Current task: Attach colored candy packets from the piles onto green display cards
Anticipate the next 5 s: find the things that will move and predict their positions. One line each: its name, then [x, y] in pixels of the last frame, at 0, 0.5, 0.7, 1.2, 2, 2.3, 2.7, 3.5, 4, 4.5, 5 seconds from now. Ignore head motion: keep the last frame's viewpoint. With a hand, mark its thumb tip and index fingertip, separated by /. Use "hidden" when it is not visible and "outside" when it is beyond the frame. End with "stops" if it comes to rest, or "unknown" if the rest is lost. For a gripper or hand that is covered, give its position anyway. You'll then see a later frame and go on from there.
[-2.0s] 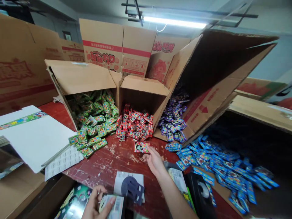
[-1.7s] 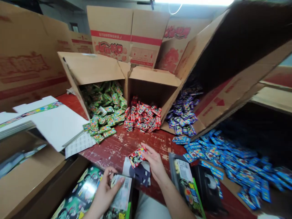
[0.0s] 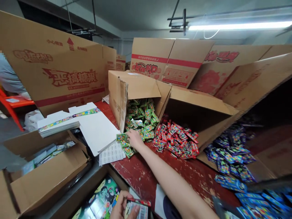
green and black display box: [136, 213] outside outside outside outside outside outside outside outside outside outside
red candy packet: [139, 201] [143, 208] [135, 204] [133, 199] hidden hidden hidden hidden hidden hidden hidden
green candy packet: [130, 139] [148, 187] [148, 191] [146, 189] [144, 188] [143, 186] [144, 179] [147, 184] [139, 196] [133, 199] [134, 205]
left hand: [136, 201]/[131, 197] [140, 211]/[133, 199] [135, 208]/[128, 195] [133, 208]/[127, 193] [132, 199]/[129, 190] [132, 198]/[129, 190] [132, 199]/[128, 190] [132, 203]/[127, 199] [135, 210]/[124, 190] [132, 206]/[122, 181] [128, 213]/[126, 195]
right hand: [129, 138]/[127, 134] [153, 190]/[153, 179] [155, 194]/[155, 180] [154, 193]/[151, 177] [150, 186]/[151, 167] [151, 185]/[151, 166] [153, 181]/[154, 163] [154, 187]/[153, 168] [142, 197]/[140, 188] outside/[146, 204] outside/[144, 212]

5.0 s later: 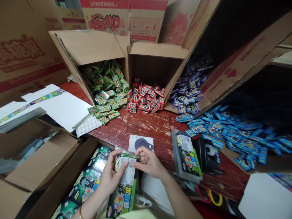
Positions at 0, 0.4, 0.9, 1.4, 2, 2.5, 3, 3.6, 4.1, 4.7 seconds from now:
green and black display box: [124, 187] [120, 187] [122, 188] [125, 188] [125, 179] [126, 181] [126, 181] [124, 186] [130, 177] [132, 178]
left hand: [125, 162]/[121, 153] [121, 159]/[118, 157] [121, 154]/[122, 155] [130, 160]/[129, 160] [132, 154]/[130, 156] [132, 155]/[130, 157] [132, 154]/[131, 155] [136, 163]/[129, 158] [125, 187]/[127, 179] [130, 156]/[118, 141]
right hand: [133, 166]/[136, 157] [130, 159]/[126, 157] [129, 156]/[128, 155] [134, 161]/[134, 163] [143, 141]/[144, 141] [139, 141]/[138, 130] [143, 136]/[145, 128] [132, 157]/[135, 137] [138, 149]/[142, 136] [143, 158]/[156, 142]

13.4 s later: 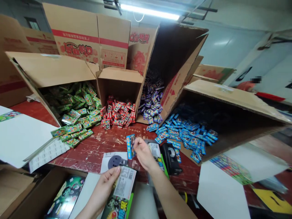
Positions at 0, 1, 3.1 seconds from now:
green and black display box: [120, 196] [120, 194] [105, 191]
blue candy packet: [130, 147] [131, 165] hidden
left hand: [121, 169]/[127, 172] [121, 167]/[126, 169] [107, 182]/[101, 173]
right hand: [131, 146]/[134, 144] [124, 162]/[125, 157] [138, 151]/[137, 144]

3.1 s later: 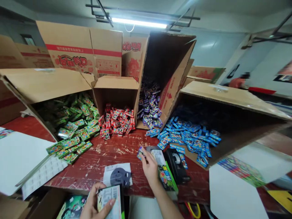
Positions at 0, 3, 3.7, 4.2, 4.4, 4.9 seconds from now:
green and black display box: [110, 207] [119, 208] outside [120, 210] [117, 209] [116, 211]
red candy packet: hidden [139, 149] [126, 171] [114, 184] hidden hidden
left hand: [112, 197]/[104, 187] [118, 193]/[112, 190] [123, 191]/[115, 183] [117, 191]/[111, 182] [114, 193]/[112, 196] [112, 193]/[109, 190]
right hand: [142, 157]/[140, 150] [143, 147]/[146, 145] [125, 164]/[123, 160] [120, 189]/[119, 182] [106, 164]/[109, 162] [109, 160]/[112, 146]

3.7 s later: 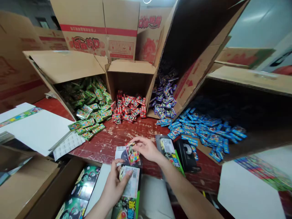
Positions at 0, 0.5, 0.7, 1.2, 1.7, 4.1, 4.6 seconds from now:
green and black display box: [127, 195] [126, 182] [124, 181] [123, 183] [128, 200] hidden hidden
red candy packet: [133, 154] [122, 162] hidden hidden hidden hidden hidden
green candy packet: hidden hidden hidden [120, 140] [130, 151] hidden hidden
left hand: [129, 169]/[123, 162] [124, 168]/[119, 161] [122, 169]/[120, 171] [120, 169]/[118, 167] [130, 171]/[125, 164] unknown
right hand: [133, 148]/[131, 144] [127, 167]/[126, 162] [116, 146]/[118, 145] [118, 143]/[121, 131] [135, 152]/[135, 146] unknown

